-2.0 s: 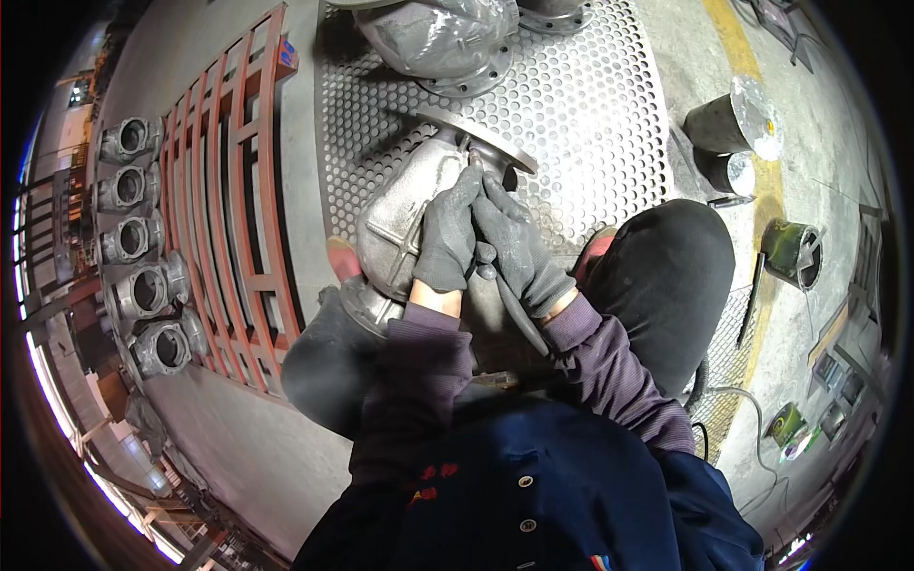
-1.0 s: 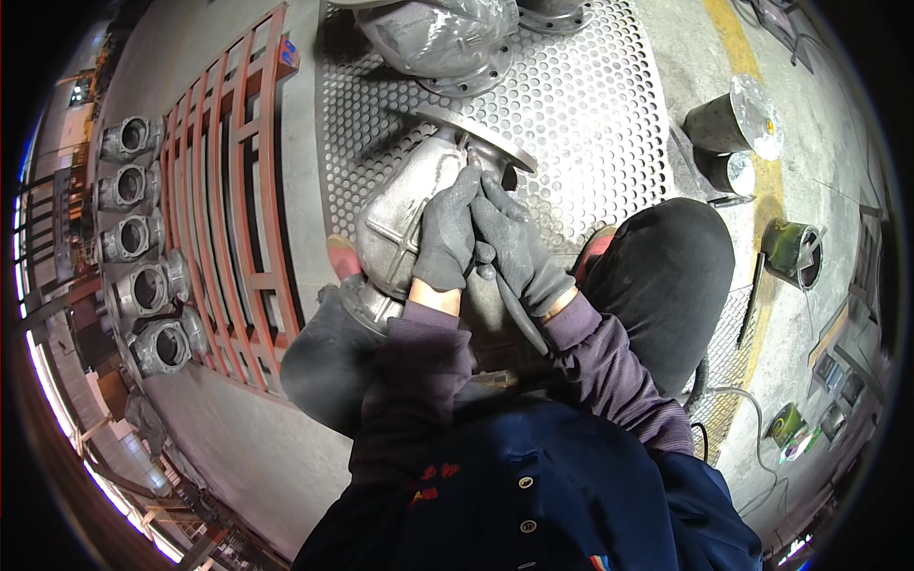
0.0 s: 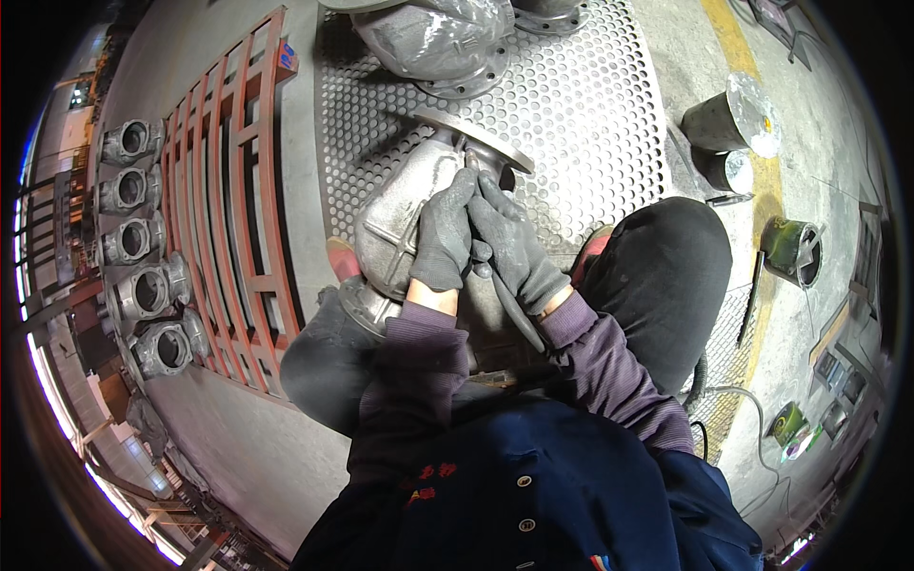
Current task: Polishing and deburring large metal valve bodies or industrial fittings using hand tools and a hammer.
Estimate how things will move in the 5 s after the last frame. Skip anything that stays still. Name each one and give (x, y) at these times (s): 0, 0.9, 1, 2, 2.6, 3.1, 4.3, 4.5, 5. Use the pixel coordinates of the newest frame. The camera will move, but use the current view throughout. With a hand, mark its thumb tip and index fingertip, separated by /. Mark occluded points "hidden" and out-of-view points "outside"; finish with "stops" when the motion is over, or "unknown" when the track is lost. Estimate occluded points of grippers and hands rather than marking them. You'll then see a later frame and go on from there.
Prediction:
right hand: (478, 198)/(465, 202) (479, 197)/(466, 207) (475, 204)/(463, 196) (476, 204)/(462, 195) (472, 211)/(459, 206) (470, 215)/(456, 205) (470, 208)/(459, 210) (479, 198)/(464, 213) (490, 208)/(479, 191)

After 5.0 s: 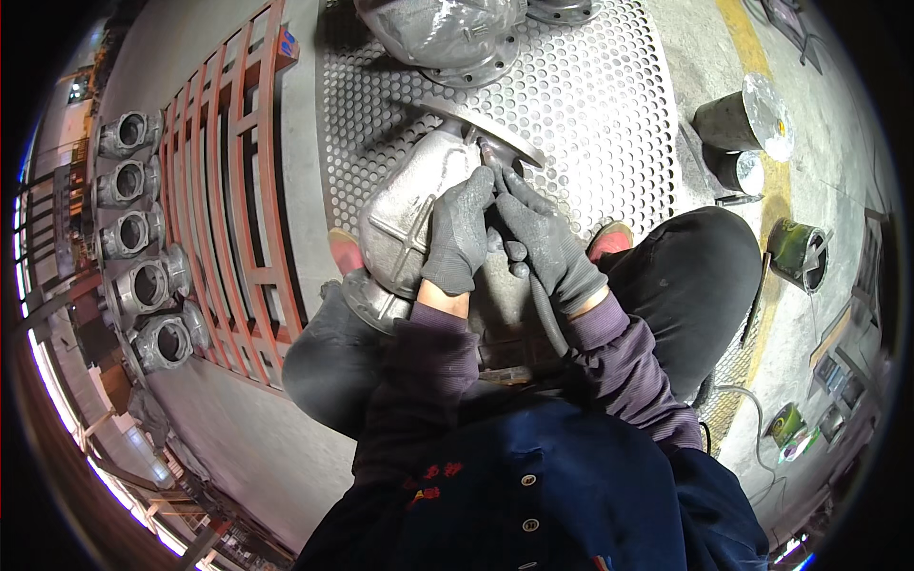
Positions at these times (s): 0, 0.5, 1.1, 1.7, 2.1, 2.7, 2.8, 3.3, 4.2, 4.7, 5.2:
pneumatic die grinder with hose: (500, 178) (513, 164) (511, 164) (513, 164) (511, 163) (511, 164) (511, 165) (510, 165) stops
left hand: (484, 175)/(502, 182) (487, 174)/(506, 173) (503, 186)/(513, 176) (509, 196)/(514, 182) (510, 198)/(506, 175) (505, 199)/(507, 188) (507, 200)/(507, 190) (504, 199)/(503, 191) (500, 192)/(506, 185) (498, 184)/(508, 181) (500, 184)/(510, 176)
right hand: (503, 196)/(492, 177) (533, 172)/(518, 165) (527, 171)/(512, 167) (529, 170)/(508, 159) (529, 173)/(508, 158) (527, 176)/(506, 161) (528, 177)/(507, 160) (527, 179)/(508, 165) (526, 176)/(507, 168) (524, 181)/(507, 167) (515, 183)/(503, 175)

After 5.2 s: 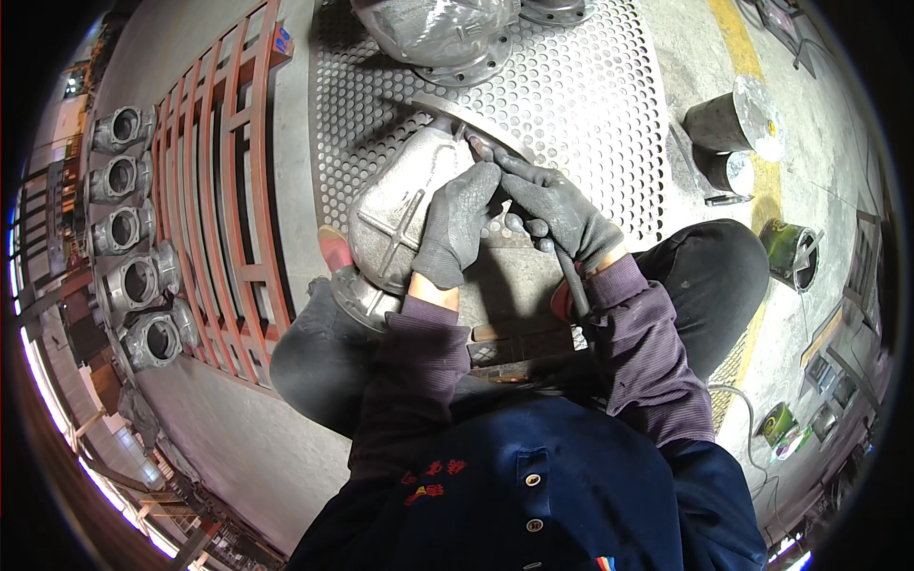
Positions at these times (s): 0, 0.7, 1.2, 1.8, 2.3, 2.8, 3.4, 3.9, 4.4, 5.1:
pneumatic die grinder with hose: (497, 167) (496, 167) (497, 167) (494, 167) (477, 192) (481, 179) (512, 170) (541, 234) (455, 307) (445, 278)
left hand: (490, 180)/(501, 173) (490, 186)/(499, 176) (488, 177)/(500, 169) (484, 178)/(496, 169) (471, 180)/(496, 182) (500, 213)/(493, 181) (538, 256)/(542, 236) (519, 287)/(520, 265) (474, 306)/(474, 285) (446, 292)/(465, 268)
right hand: (506, 179)/(493, 171) (505, 181)/(490, 171) (504, 177)/(487, 169) (501, 180)/(486, 173) (487, 212)/(476, 193) (502, 184)/(488, 165) (528, 194)/(520, 164) (551, 251)/(534, 229) (471, 327)/(475, 333) (460, 299)/(461, 303)

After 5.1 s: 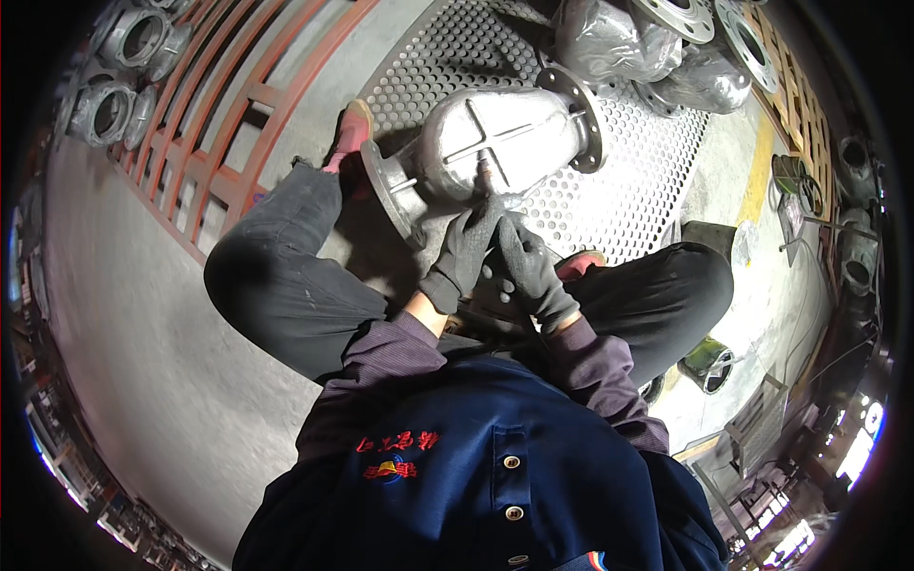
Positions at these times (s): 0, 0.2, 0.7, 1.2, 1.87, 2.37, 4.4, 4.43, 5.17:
pneumatic die grinder with hose: (496, 204) (502, 199) (502, 205) (586, 157) (478, 229) hidden hidden hidden hidden
steel chisel: hidden hidden hidden hidden hidden hidden (836, 240) (816, 174) (555, 132)
left hand: (499, 214)/(511, 209) (510, 215)/(511, 216) (519, 240)/(517, 209) (450, 165)/(461, 153) (496, 216)/(521, 234) (489, 237)/(494, 239) (543, 20)/(540, 17) outside/(517, 1) (527, 226)/(554, 177)
right hand: (504, 229)/(486, 236) (508, 226)/(492, 239) (513, 225)/(499, 238) (576, 174)/(562, 191) (496, 274)/(504, 263) (629, 293)/(649, 254) (800, 248)/(793, 227) (796, 190)/(789, 169) (548, 232)/(523, 242)

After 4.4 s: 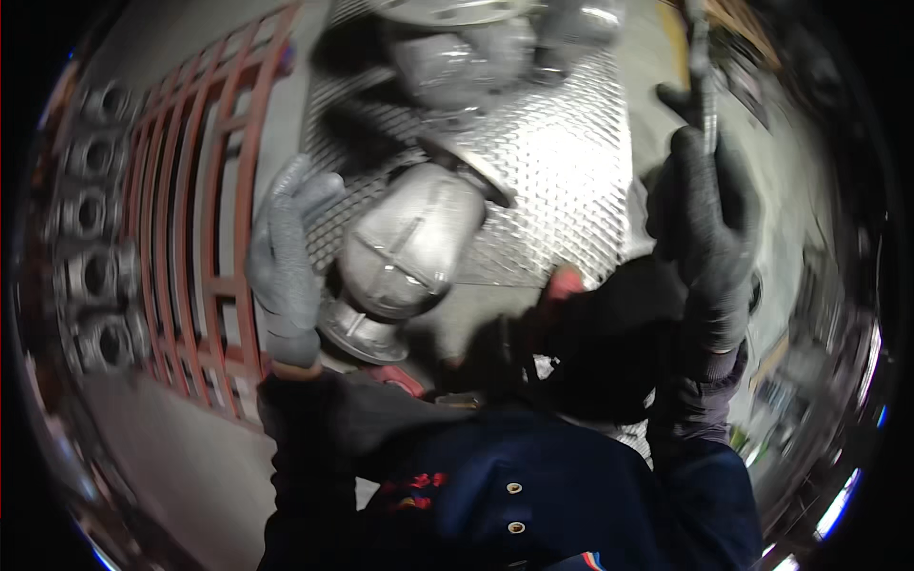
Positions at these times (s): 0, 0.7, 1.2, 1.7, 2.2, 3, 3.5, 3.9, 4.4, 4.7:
short sledge hammer: hidden hidden hidden (522, 553) (522, 553) (522, 553) (522, 553) (520, 549) (538, 563) outside
steel chisel: (703, 86) (362, 332) (267, 408) (289, 480) outside outside outside outside outside outside
left hand: (277, 196)/(301, 164) (442, 336)/(445, 273) (275, 416)/(279, 396) (297, 494)/(304, 484) outside outside outside outside outside outside
right hand: (683, 138)/(666, 104) (452, 344)/(448, 349) (565, 443)/(553, 423) (661, 420)/(662, 377) (598, 560)/(596, 548) outside (513, 570)/(528, 565) (511, 553)/(514, 550) (529, 562)/(525, 565) outside

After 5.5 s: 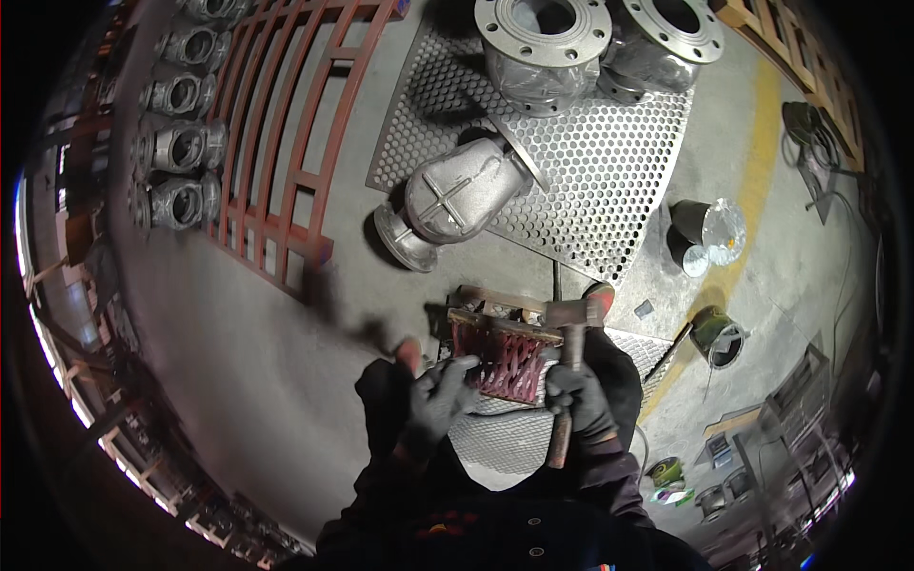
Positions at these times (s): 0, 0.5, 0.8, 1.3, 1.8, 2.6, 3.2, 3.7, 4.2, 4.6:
short sledge hammer: (573, 343) (652, 211) (614, 176) (576, 264) (561, 303) (548, 231) (548, 231) (544, 229) (505, 188) (439, 104)
steel chisel: (450, 374) (379, 188) (376, 145) (411, 130) (392, 127) (397, 140) (397, 141) (404, 142) (433, 146) (445, 142)
left hand: (461, 371)/(474, 365) (405, 177)/(412, 169) (400, 138)/(402, 118) (420, 122)/(428, 108) (396, 114)/(414, 110) (429, 140)/(424, 119) (432, 142)/(426, 122) (436, 143)/(430, 122) (449, 142)/(455, 135) (467, 155)/(467, 135)
right hand: (564, 380)/(553, 362) (645, 227)/(628, 213) (602, 203)/(584, 183) (547, 283)/(542, 261) (521, 325)/(520, 303) (528, 252)/(522, 240) (527, 250)/(522, 238) (524, 249)/(518, 238) (467, 224)/(468, 203) (410, 202)/(410, 202)

